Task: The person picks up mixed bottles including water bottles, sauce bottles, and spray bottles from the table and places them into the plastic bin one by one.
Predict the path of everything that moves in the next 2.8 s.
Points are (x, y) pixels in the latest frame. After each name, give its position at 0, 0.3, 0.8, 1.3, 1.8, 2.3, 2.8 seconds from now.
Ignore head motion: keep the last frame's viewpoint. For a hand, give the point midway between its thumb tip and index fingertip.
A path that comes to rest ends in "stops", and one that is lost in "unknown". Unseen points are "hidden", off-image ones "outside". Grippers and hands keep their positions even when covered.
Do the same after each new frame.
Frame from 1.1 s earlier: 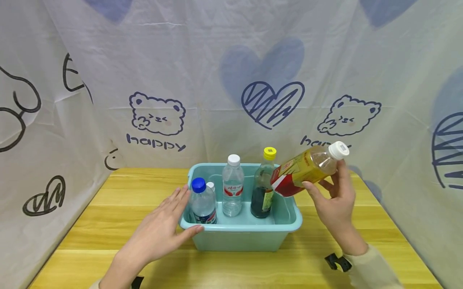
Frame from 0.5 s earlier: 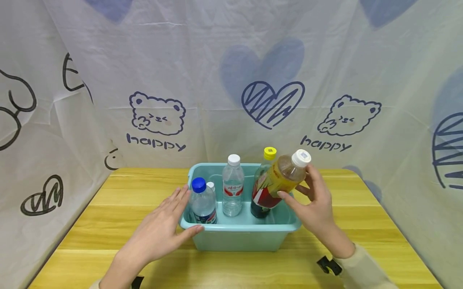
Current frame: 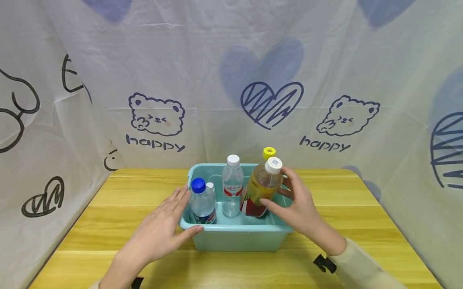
iced tea bottle with white cap and yellow-red label: (261, 189) (251, 195) (242, 202) (234, 208) (235, 212) (239, 213) (240, 213)
right hand: (266, 182) (254, 186) (242, 190) (235, 196) (235, 202) (238, 201) (239, 199)

